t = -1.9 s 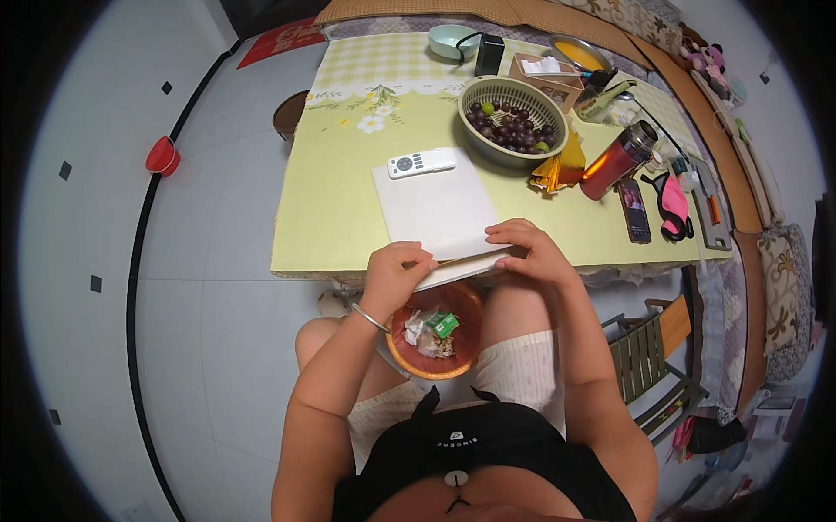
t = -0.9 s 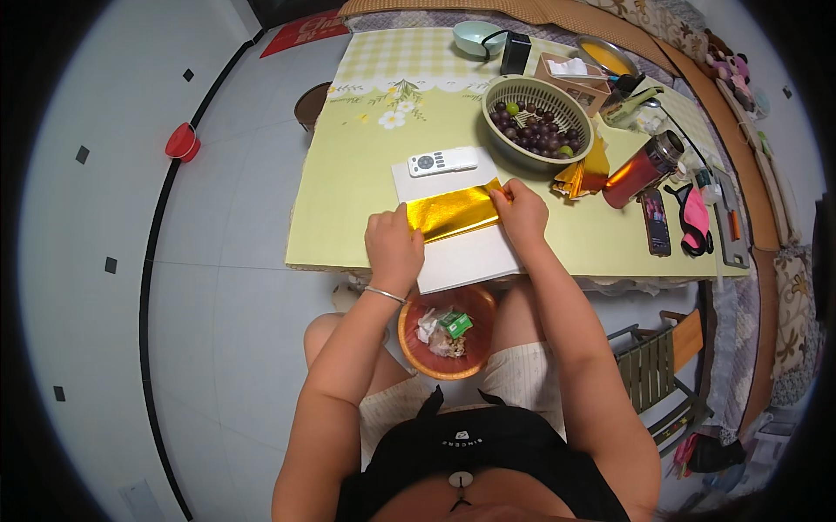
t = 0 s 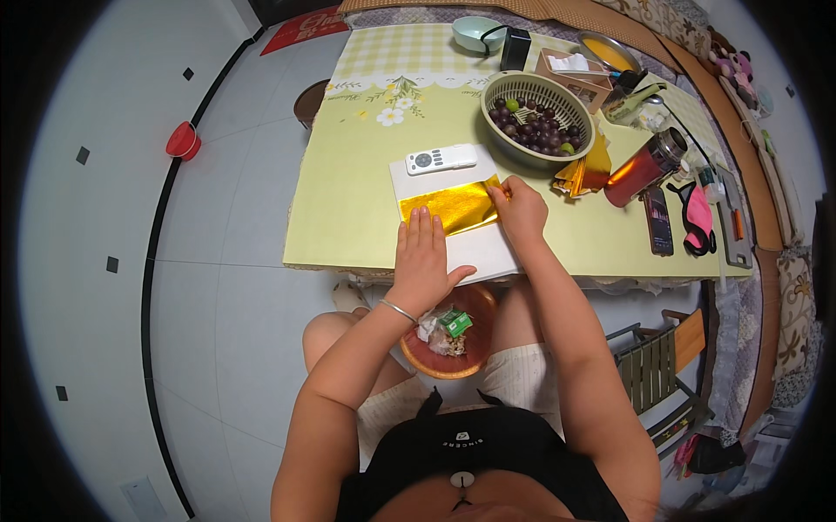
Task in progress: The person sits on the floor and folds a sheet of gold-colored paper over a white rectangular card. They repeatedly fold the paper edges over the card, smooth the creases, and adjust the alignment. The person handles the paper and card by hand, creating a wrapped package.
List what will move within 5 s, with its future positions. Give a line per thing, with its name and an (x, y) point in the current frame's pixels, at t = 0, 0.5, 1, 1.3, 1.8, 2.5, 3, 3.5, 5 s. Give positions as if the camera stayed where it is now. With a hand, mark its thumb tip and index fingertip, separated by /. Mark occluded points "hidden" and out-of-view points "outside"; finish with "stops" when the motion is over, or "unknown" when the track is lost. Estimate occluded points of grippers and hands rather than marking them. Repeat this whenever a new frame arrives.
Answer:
gold foil paper sheet with white back: (452, 207) (453, 207) (452, 206) (453, 206) (452, 210) (451, 211) (451, 210) (454, 209) (459, 223)
left hand: (471, 267)/(433, 215) (474, 266)/(442, 214) (471, 264)/(458, 218) (471, 263)/(465, 221) (458, 277)/(426, 229) (401, 208)/(397, 198) (393, 197)/(394, 199) (408, 209)/(403, 200) (413, 236)/(400, 243)
right hand: (491, 189)/(504, 194) (490, 189)/(502, 193) (492, 189)/(505, 186) (500, 193)/(509, 174) (478, 249)/(490, 201) (492, 203)/(498, 179) (491, 198)/(498, 176) (495, 187)/(495, 180) (507, 213)/(513, 220)

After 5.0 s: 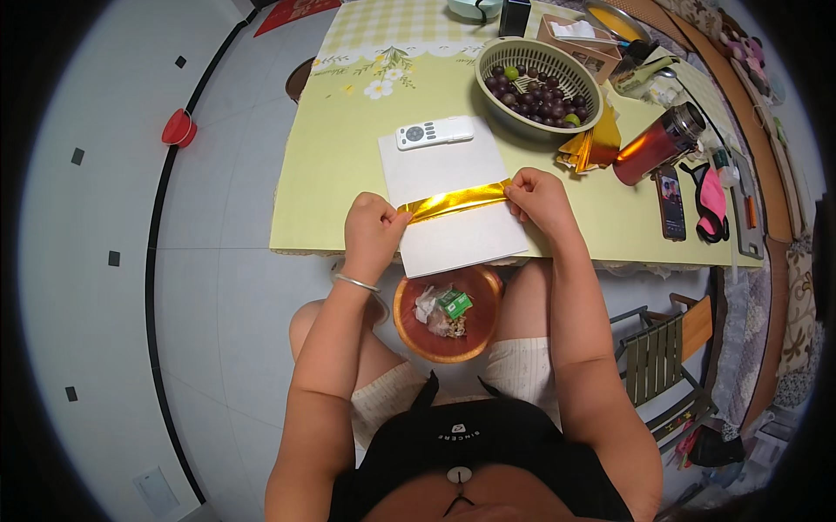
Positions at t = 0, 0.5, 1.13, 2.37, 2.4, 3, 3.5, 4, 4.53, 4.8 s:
gold foil paper sheet with white back: (453, 201) (459, 198) (451, 199) (453, 202) (453, 203) (452, 195) (457, 175) (463, 223) (435, 226) (428, 222)
left hand: (404, 216)/(389, 224) (418, 218)/(445, 203) (487, 235)/(453, 183) (438, 226)/(427, 214) (438, 225)/(427, 214) (434, 211)/(428, 208) (423, 184)/(420, 187) (395, 201)/(415, 192) (474, 295)/(462, 255) (446, 286)/(447, 261)
right hand: (506, 189)/(513, 198) (500, 188)/(504, 174) (454, 236)/(462, 186) (480, 209)/(478, 204) (479, 208)/(477, 203) (470, 206)/(471, 197) (475, 191)/(463, 167) (501, 198)/(500, 155) (486, 261)/(480, 238) (481, 266)/(470, 241)

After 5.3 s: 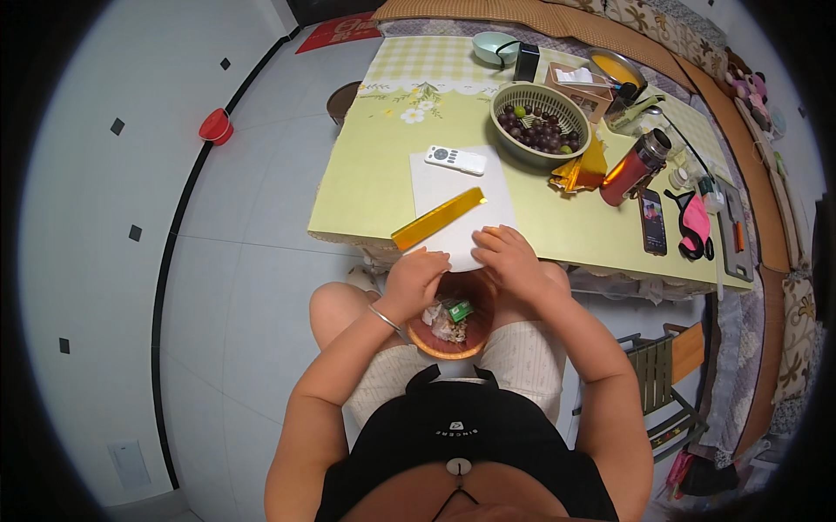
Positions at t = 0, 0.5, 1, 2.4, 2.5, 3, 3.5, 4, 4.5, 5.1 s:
gold foil paper sheet with white back: (451, 234) (460, 222) (464, 217) (461, 214) (460, 213) (461, 214) (458, 222) (457, 218) (457, 219) (444, 223)
left hand: (438, 273)/(447, 266) (434, 252)/(433, 247) (426, 215)/(424, 216) (477, 260)/(471, 212) (474, 260)/(469, 212) (448, 263)/(432, 211) (455, 256)/(458, 243) (460, 239)/(453, 242) (461, 238)/(455, 244) (406, 242)/(417, 229)
right hand: (484, 265)/(476, 248) (483, 246)/(487, 243) (489, 206)/(496, 207) (468, 211)/(475, 182) (445, 232)/(454, 195) (479, 248)/(498, 202) (495, 254)/(495, 234) (486, 227)/(496, 218) (465, 275)/(470, 228) (472, 281)/(459, 247)

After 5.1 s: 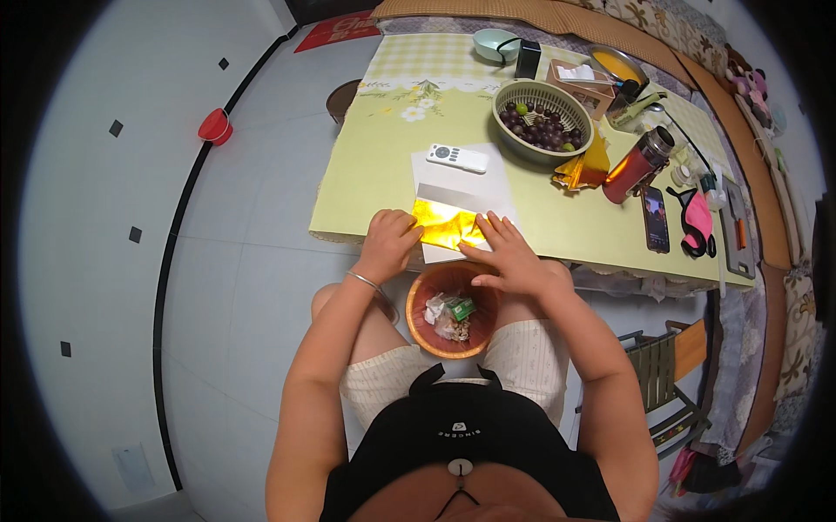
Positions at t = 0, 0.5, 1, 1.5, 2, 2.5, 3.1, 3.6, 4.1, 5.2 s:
gold foil paper sheet with white back: (447, 222) (453, 226) (455, 230) (454, 230) (458, 230) (467, 232) stops
left hand: (409, 241)/(420, 228) (436, 240)/(439, 231) (432, 227)/(429, 208) (430, 227)/(429, 209) (440, 261)/(449, 235) (465, 249)/(455, 236) (461, 237)/(449, 221) (457, 229)/(452, 211) (471, 256)/(462, 219) (453, 282)/(466, 240)
right hand: (476, 280)/(462, 246) (451, 250)/(463, 238) (463, 241)/(473, 240) (463, 239)/(460, 222) (463, 243)/(459, 222) (481, 231)/(478, 215) (487, 221)/(483, 210) (481, 213)/(463, 193) (479, 239)/(475, 206) (478, 256)/(481, 202)

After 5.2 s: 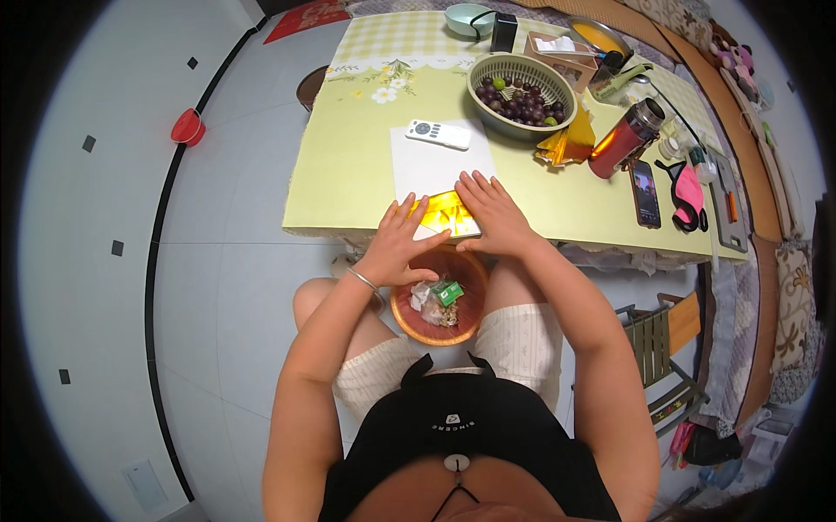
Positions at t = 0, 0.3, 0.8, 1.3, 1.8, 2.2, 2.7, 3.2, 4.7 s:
gold foil paper sheet with white back: (445, 214) (445, 216) (445, 197) (427, 152) (424, 157) (425, 168) (423, 164) (430, 153) (577, 130)
left hand: (436, 269)/(447, 224) (417, 236)/(421, 204) (402, 206)/(402, 201) (384, 172)/(386, 166) (383, 175)/(383, 162) (384, 181)/(389, 175) (382, 175)/(386, 174) (380, 171)/(375, 152) (399, 181)/(399, 174)
right hand: (460, 239)/(460, 183) (479, 232)/(468, 194) (488, 201)/(489, 194) (479, 166)/(476, 159) (474, 174)/(476, 160) (469, 184)/(465, 177) (470, 176)/(466, 175) (482, 172)/(478, 171) (577, 151)/(570, 157)

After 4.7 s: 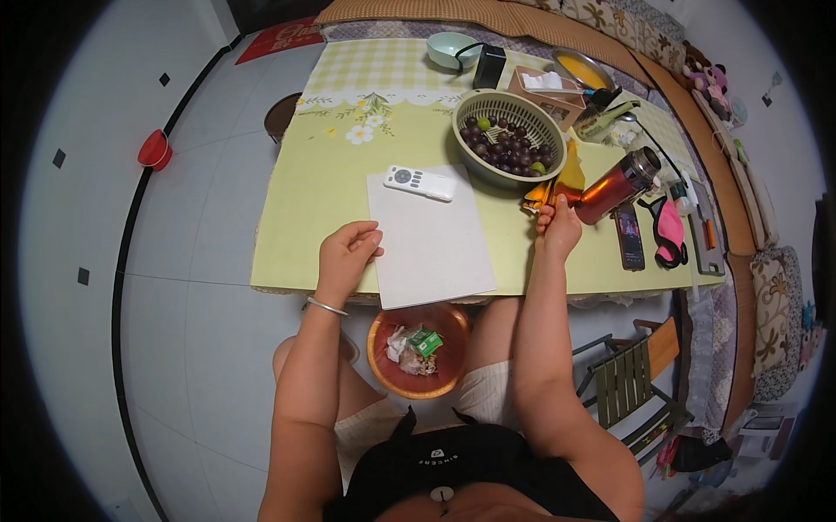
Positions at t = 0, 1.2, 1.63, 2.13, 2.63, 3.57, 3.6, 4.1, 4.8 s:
left hand: (377, 235)/(376, 226) (380, 237)/(379, 228) (380, 236)/(379, 228) (383, 236)/(380, 227) (383, 233)/(382, 224) (414, 265)/(405, 253) (416, 268)/(405, 255) (422, 282)/(404, 262) (418, 288)/(415, 286)
right hand: (563, 196)/(555, 203) (540, 193)/(555, 179) (567, 183)/(571, 159) (548, 186)/(548, 163) (550, 185)/(552, 161) (438, 216)/(425, 201) (439, 212)/(427, 194) (444, 179)/(431, 160) (471, 271)/(465, 254)

